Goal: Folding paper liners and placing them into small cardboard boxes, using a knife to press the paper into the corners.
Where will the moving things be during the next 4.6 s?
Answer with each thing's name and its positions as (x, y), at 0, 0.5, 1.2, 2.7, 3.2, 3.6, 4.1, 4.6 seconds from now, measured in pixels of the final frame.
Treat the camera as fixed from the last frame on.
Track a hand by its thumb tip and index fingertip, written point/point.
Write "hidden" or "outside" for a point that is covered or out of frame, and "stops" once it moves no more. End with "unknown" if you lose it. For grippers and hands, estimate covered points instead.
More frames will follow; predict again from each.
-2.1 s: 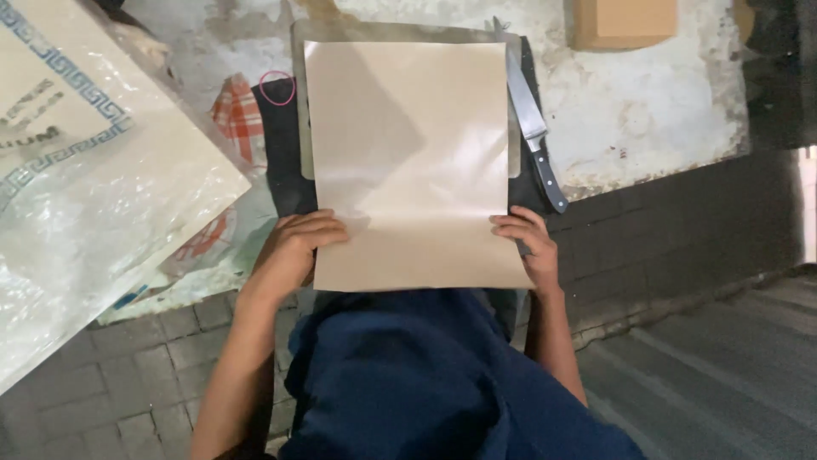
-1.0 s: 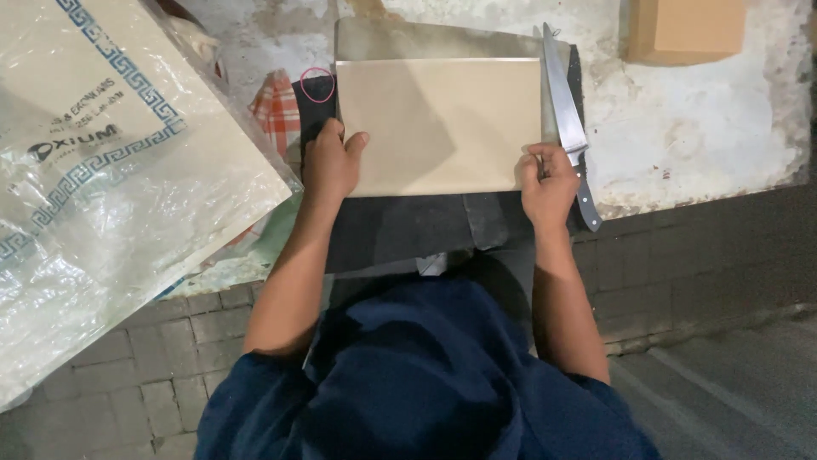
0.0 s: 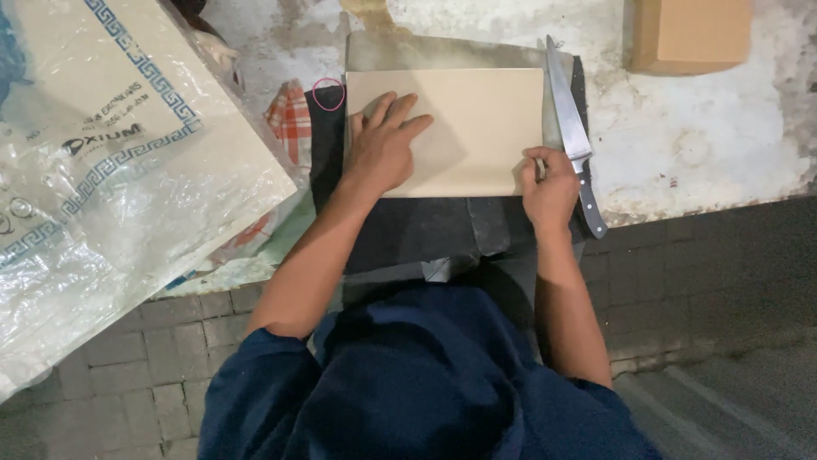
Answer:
large brown paper sheet: (444, 133) (445, 132) (443, 109) (437, 101) (437, 104) (438, 109) (439, 105) (415, 106)
black-handled kitchen knife: (576, 138) (576, 138) (576, 138) (576, 138) (576, 138) (576, 138) (576, 138) (615, 171)
left hand: (405, 147)/(429, 120) (458, 170)/(436, 108) (461, 139)/(423, 82) (467, 156)/(418, 76) (409, 181)/(379, 105) (385, 187)/(371, 119) (372, 197)/(378, 148) (457, 193)/(448, 181)
right hand: (534, 162)/(529, 154) (509, 167)/(538, 144) (482, 194)/(497, 169) (536, 147)/(535, 129) (535, 147)/(535, 130) (541, 151)/(539, 130) (560, 192)/(601, 160) (606, 209)/(620, 188)

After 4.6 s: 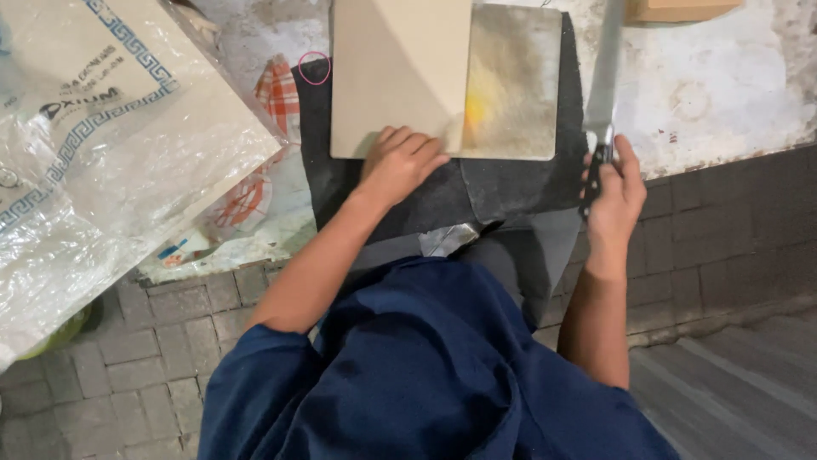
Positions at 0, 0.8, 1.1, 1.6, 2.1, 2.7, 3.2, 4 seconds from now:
large brown paper sheet: (400, 70) (402, 91) (403, 92) (423, 97) (430, 97) (428, 84) (431, 92) (441, 111)
black-handled kitchen knife: (604, 115) (506, 235) (508, 229) (505, 215) (500, 214) (499, 175) (496, 174) (514, 187)
left hand: (448, 158)/(439, 147) (403, 166)/(409, 117) (406, 165)/(411, 117) (449, 172)/(443, 119) (498, 140)/(485, 79) (506, 126)/(495, 69) (507, 136)/(500, 77) (513, 124)/(511, 72)
right hand: (602, 167)/(615, 144) (523, 288)/(518, 270) (520, 281)/(517, 263) (511, 271)/(523, 244) (494, 271)/(495, 268) (482, 233)/(479, 235) (478, 229)/(475, 234) (492, 237)/(492, 245)

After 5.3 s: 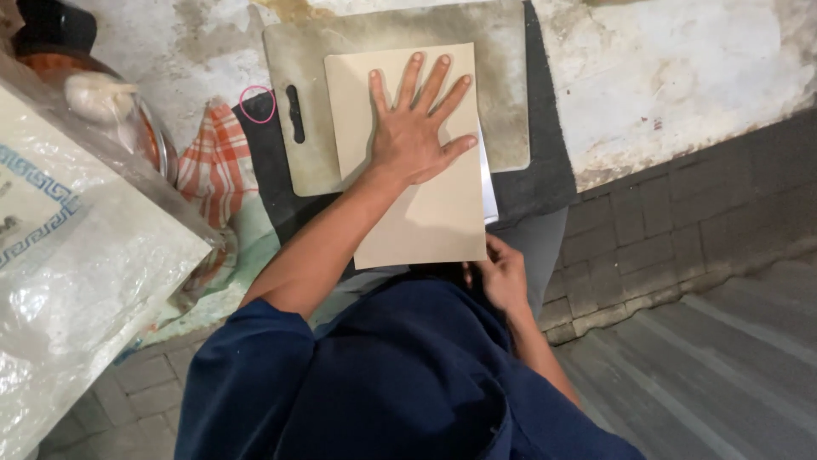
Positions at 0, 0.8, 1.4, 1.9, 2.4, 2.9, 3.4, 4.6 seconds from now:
large brown paper sheet: (408, 156) (410, 162) (410, 165) (407, 160) (405, 163) (414, 156) (409, 204) (409, 204)
folded brown paper liner: hidden hidden hidden hidden hidden hidden (327, 19) (388, 106)
black-handled kitchen knife: (489, 198) (490, 165) (488, 159) (525, 158) (557, 148) (570, 87) stops
left hand: (477, 138)/(467, 76) (476, 144)/(466, 79) (476, 144)/(467, 81) (476, 144)/(465, 78) (412, 122)/(385, 40) (369, 97)/(363, 46) (272, 28)/(269, 10) (361, 174)/(353, 175)
right hand: (471, 244)/(463, 244) (476, 211)/(468, 203) (476, 208)/(467, 200) (503, 209)/(500, 207) (544, 211)/(564, 190) (568, 144)/(586, 119) (513, 215)/(520, 191) (475, 121)/(492, 107)

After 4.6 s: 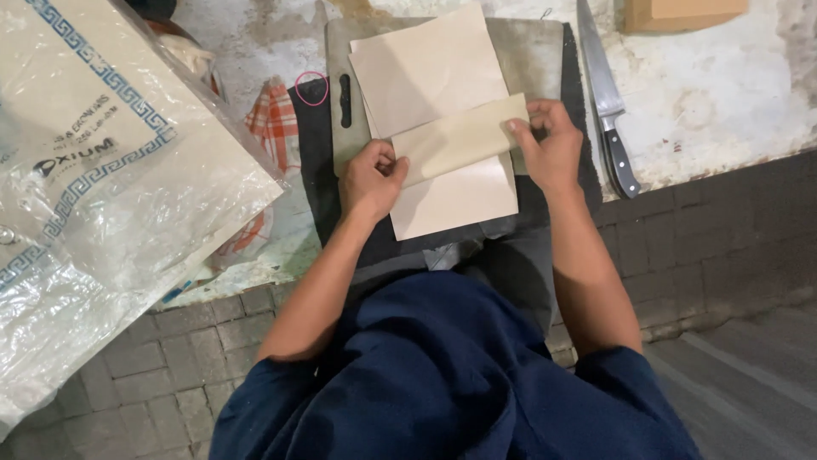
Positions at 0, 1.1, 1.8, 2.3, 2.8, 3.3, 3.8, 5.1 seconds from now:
folded brown paper liner: (434, 102) (432, 101) (430, 99) (429, 97) (439, 106) (444, 102) (452, 106) (448, 108)
left hand: (402, 162)/(393, 163) (393, 152)/(398, 137) (389, 150)/(392, 132) (386, 147)/(386, 124) (424, 169)/(405, 158) (429, 162)/(408, 114) (425, 164)/(422, 135) (443, 177)/(426, 141)
right hand: (512, 124)/(529, 113) (492, 109)/(509, 102) (490, 105)/(509, 101) (488, 103)/(512, 101) (493, 100)/(525, 87) (495, 92)/(520, 89) (500, 97)/(527, 88) (529, 101)/(602, 57)

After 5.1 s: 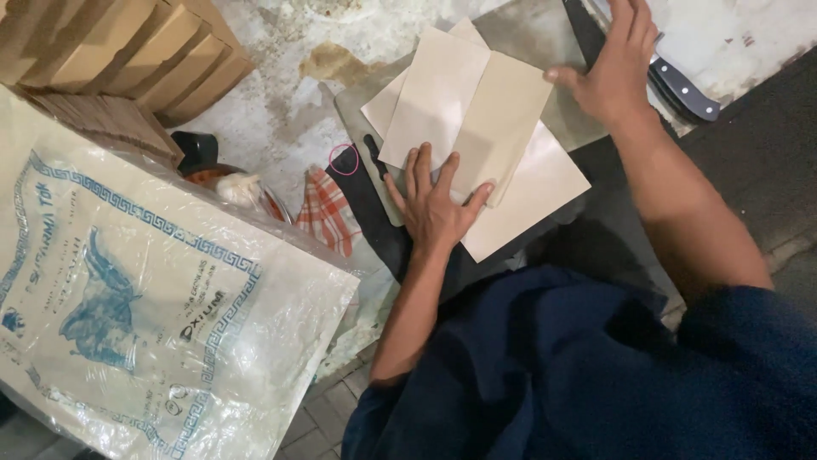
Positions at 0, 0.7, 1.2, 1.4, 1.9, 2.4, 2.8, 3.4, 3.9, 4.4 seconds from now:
folded brown paper liner: (466, 115) (448, 94) (445, 93) (446, 92) (446, 99) (445, 90) (453, 89) (455, 93) (478, 95) (482, 90)
left hand: (488, 185)/(458, 159) (479, 149)/(444, 122) (512, 88)/(526, 65) (509, 92)/(523, 68) (509, 92)/(525, 69) (511, 94)/(527, 64) (394, 114)/(338, 106) (400, 129)/(388, 107) (486, 152)/(486, 139) (501, 170)/(490, 137)
right hand: (546, 71)/outside (518, 146)/(518, 110) (512, 145)/(510, 112) (512, 145)/(509, 111) (496, 194)/(496, 158) (505, 221)/(501, 198) (567, 206)/(559, 189) (492, 191)/(485, 150) (494, 190)/(492, 147) (500, 190)/(508, 154)

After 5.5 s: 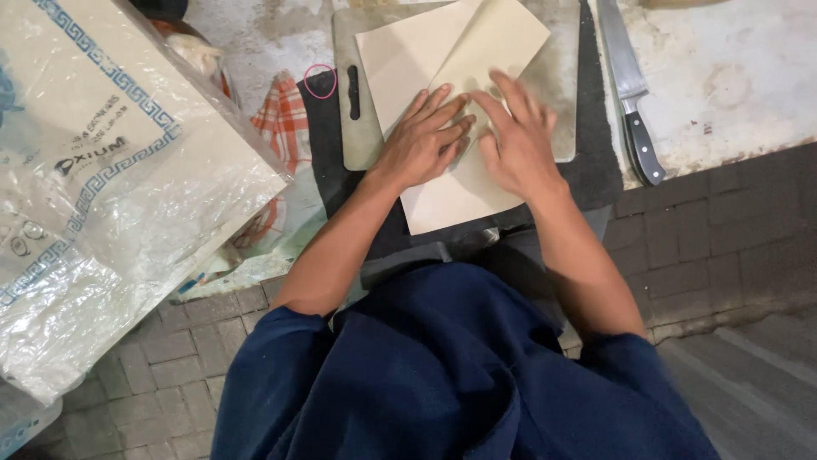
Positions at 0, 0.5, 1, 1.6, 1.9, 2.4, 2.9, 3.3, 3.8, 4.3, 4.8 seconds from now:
folded brown paper liner: (485, 64) (484, 73) (479, 76) (480, 74) (475, 73) (471, 78) (480, 73) (484, 72) (481, 62) (437, 88) (439, 94)
black-handled kitchen knife: (629, 84) (629, 84) (629, 84) (629, 84) (629, 84) (629, 84) (629, 84) (629, 82) (618, 142) (615, 196) (566, 214)
left hand: (463, 140)/(473, 122) (463, 139)/(474, 118) (462, 139)/(472, 120) (462, 139)/(472, 119) (463, 138)/(472, 117) (452, 149)/(433, 110) (449, 156)/(433, 120) (456, 140)/(456, 124) (492, 126)/(463, 61) (389, 95)/(400, 100) (446, 112)/(434, 56)
right hand: (488, 133)/(472, 99) (458, 71)/(443, 65) (498, 43)/(490, 2) outside (472, 48)/(462, 18) (471, 51)/(464, 17) (559, 75)/(599, 27) (623, 137)/(646, 110) (622, 195)/(608, 178) (617, 254)/(610, 232) (589, 264)/(582, 235)

